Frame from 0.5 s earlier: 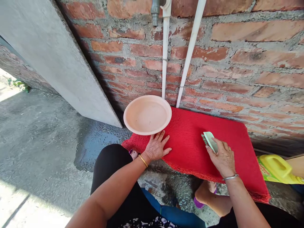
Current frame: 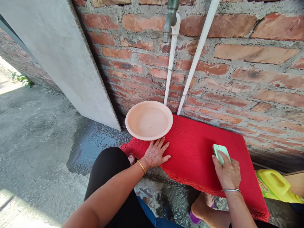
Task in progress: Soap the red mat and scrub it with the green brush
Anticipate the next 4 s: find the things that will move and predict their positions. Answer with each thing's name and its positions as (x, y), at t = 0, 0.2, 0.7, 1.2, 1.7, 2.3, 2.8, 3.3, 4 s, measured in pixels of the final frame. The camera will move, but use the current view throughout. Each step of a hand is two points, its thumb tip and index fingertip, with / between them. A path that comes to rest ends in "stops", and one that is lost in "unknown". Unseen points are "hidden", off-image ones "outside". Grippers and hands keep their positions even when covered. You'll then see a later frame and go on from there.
light green scrub brush: (222, 155) (193, 153) (208, 156) (242, 168) (183, 133) (228, 143) (194, 129) (207, 127) (252, 143)
right hand: (213, 155)/(217, 151) (190, 157)/(191, 149) (204, 159)/(207, 154) (230, 163)/(235, 161) (181, 138)/(182, 132) (213, 141)/(218, 139) (191, 133)/(193, 129) (202, 130)/(206, 127) (245, 142)/(251, 144)

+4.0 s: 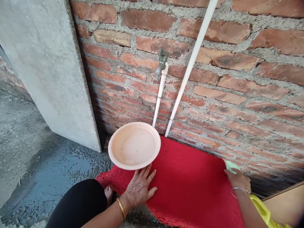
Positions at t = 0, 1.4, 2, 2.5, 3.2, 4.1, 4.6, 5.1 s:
light green scrub brush: (232, 168) (191, 158) (193, 160) (228, 187) (231, 206) (168, 179) (169, 174) (175, 177)
left hand: (154, 188)/(156, 171) (155, 187)/(156, 170) (154, 187)/(155, 170) (154, 185)/(155, 170) (157, 186)/(156, 170) (138, 181)/(140, 180) stops
right hand: (226, 167)/(231, 168) (188, 163)/(191, 159) (191, 165)/(192, 161) (222, 188)/(226, 187) (222, 205)/(225, 203) (163, 184)/(167, 181) (163, 176)/(167, 175) (169, 181)/(174, 179)

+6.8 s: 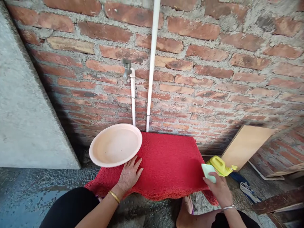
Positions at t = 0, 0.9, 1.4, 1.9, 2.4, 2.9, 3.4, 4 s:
light green scrub brush: (209, 173) (211, 172) (208, 164) (205, 157) (144, 143) (145, 142) (144, 138) (143, 133)
right hand: (205, 178)/(207, 176) (212, 178)/(211, 173) unknown

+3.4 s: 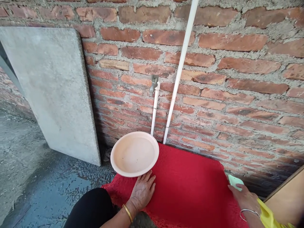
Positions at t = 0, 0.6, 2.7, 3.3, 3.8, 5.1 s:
light green scrub brush: (160, 150) (159, 144) hidden (245, 202) (225, 196) hidden

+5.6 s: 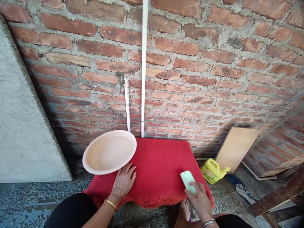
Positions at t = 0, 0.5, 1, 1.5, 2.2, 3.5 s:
light green scrub brush: (189, 182) (165, 173) (164, 167) (173, 164) (185, 160) (189, 152)
left hand: (133, 172)/(135, 166) (128, 173)/(133, 166) (123, 178)/(129, 175) (125, 179)/(132, 176) (137, 182)/(137, 169) (137, 182)/(138, 169)
right hand: (188, 190)/(188, 185) (163, 181)/(165, 176) (162, 174)/(163, 170) unknown

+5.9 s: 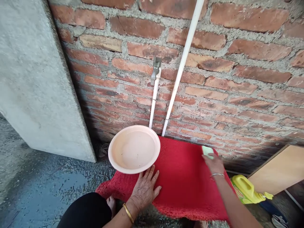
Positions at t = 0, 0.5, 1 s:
light green scrub brush: hidden (177, 156) (230, 180)

